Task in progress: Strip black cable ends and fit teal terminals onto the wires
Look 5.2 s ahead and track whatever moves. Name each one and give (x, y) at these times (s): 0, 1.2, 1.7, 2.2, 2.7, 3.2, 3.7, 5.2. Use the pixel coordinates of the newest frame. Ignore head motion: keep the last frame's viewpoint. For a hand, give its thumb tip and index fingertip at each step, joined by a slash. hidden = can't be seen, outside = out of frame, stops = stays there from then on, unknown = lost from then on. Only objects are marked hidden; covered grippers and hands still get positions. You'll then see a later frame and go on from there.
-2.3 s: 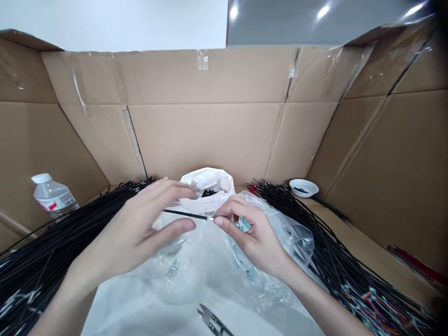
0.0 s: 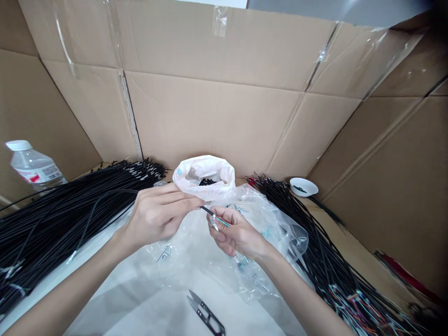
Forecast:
black cable with stripped ends: (130, 191) (132, 195) (134, 196) (135, 200) (136, 201) (136, 199) (130, 194) (128, 200)
left hand: (189, 203)/(204, 208) (194, 201)/(202, 198) (198, 203)/(207, 203) (199, 203)/(210, 199) (201, 204)/(208, 201) (200, 201)/(206, 195) (198, 199)/(204, 194) (190, 199)/(203, 199)

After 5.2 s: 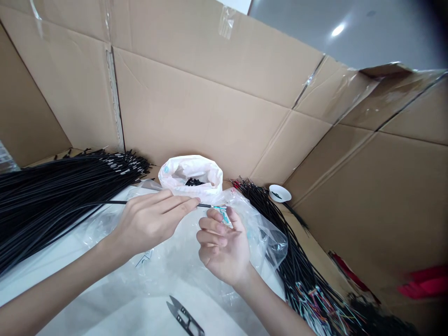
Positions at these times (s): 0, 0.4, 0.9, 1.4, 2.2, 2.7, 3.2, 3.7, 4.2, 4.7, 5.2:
black cable with stripped ends: (112, 202) (108, 209) (113, 203) (108, 209) (105, 208) (107, 219) (113, 211) (201, 216) (115, 212) (109, 212) (115, 219)
black thread snips: (186, 318) (186, 318) (186, 318) (186, 318) (186, 318) (186, 318) (186, 318) (186, 318) (186, 318) (187, 309) (235, 285)
left hand: (184, 203)/(198, 204) (188, 213)/(198, 207) (189, 205)/(190, 205) (183, 205)/(192, 206) (185, 207)/(190, 210) (191, 212)/(198, 210) (191, 213)/(192, 218) (195, 208)/(185, 233) (192, 206)/(180, 225) (189, 204)/(178, 219) (196, 213)/(189, 225)
right hand: (229, 206)/(221, 223) (215, 208)/(215, 213) (214, 213)/(216, 225) (216, 207)/(207, 218) (215, 211)/(211, 219) (215, 210)/(216, 211) (218, 219)/(217, 218) (214, 217)/(217, 219) (216, 219)/(225, 221) (193, 321)/(190, 310) (234, 295)/(219, 281)

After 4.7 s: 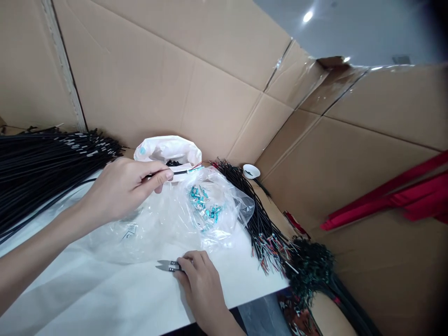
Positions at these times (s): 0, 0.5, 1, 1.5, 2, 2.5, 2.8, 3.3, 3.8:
black cable with stripped ends: (85, 182) (93, 189) (110, 197) (114, 198) stops
black thread snips: (174, 267) (213, 238) (211, 203) stops
left hand: (169, 174)/(159, 189) (177, 182)/(170, 194) (187, 189)/(178, 202) (187, 189)/(180, 202) (187, 191)/(180, 203) (188, 191)/(179, 203) stops
right hand: (179, 274)/(177, 266) (212, 243)/(199, 238) (214, 208)/(205, 220) (213, 202)/(205, 217) (213, 201)/(206, 216) (213, 201)/(206, 216) (214, 201)/(207, 217) (213, 201)/(208, 218) (214, 200)/(210, 219)

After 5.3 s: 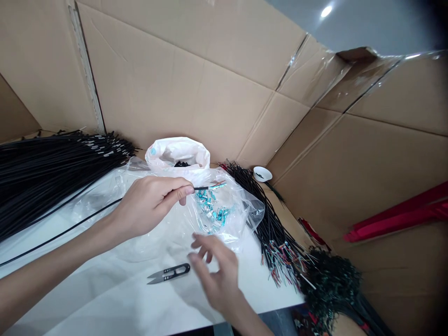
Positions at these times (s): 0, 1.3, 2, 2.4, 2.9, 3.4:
black cable with stripped ends: (109, 205) (198, 218) (192, 207) (195, 228) (200, 194) (200, 200)
left hand: (188, 188)/(183, 203) (192, 213)/(176, 234) (186, 205)/(175, 227) (195, 221)/(179, 245) (192, 194)/(187, 207) (195, 197)/(186, 220)
right hand: (189, 255)/(191, 237) (219, 214)/(219, 223) (200, 201)/(207, 199) (196, 217)/(203, 217) (208, 189)/(220, 189) (213, 191)/(221, 193)

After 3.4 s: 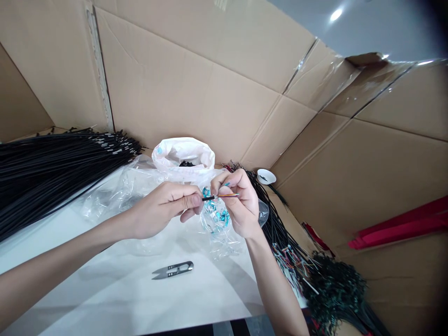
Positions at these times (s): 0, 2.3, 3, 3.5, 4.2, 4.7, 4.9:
black cable with stripped ends: (207, 199) (69, 123) outside outside outside outside outside
right hand: (221, 190)/(228, 193) (63, 193)/(128, 217) outside/(44, 270) (33, 332)/(73, 321) outside/(71, 324) outside outside

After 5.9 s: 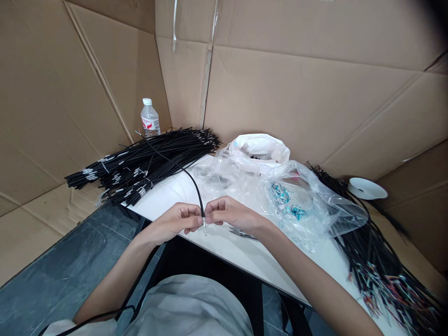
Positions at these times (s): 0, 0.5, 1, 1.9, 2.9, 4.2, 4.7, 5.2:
left hand: (206, 220)/(198, 228) (205, 218)/(200, 223) (207, 223)/(199, 227) (201, 218)/(196, 224) (201, 220)/(199, 224) (200, 222)/(199, 225) (196, 215)/(189, 225) (190, 219)/(186, 226)
right hand: (205, 221)/(209, 224) (198, 219)/(208, 220) (205, 223)/(209, 224) (201, 217)/(205, 220) (200, 219)/(203, 223) (203, 221)/(207, 226) (205, 208)/(212, 216) (202, 209)/(209, 218)

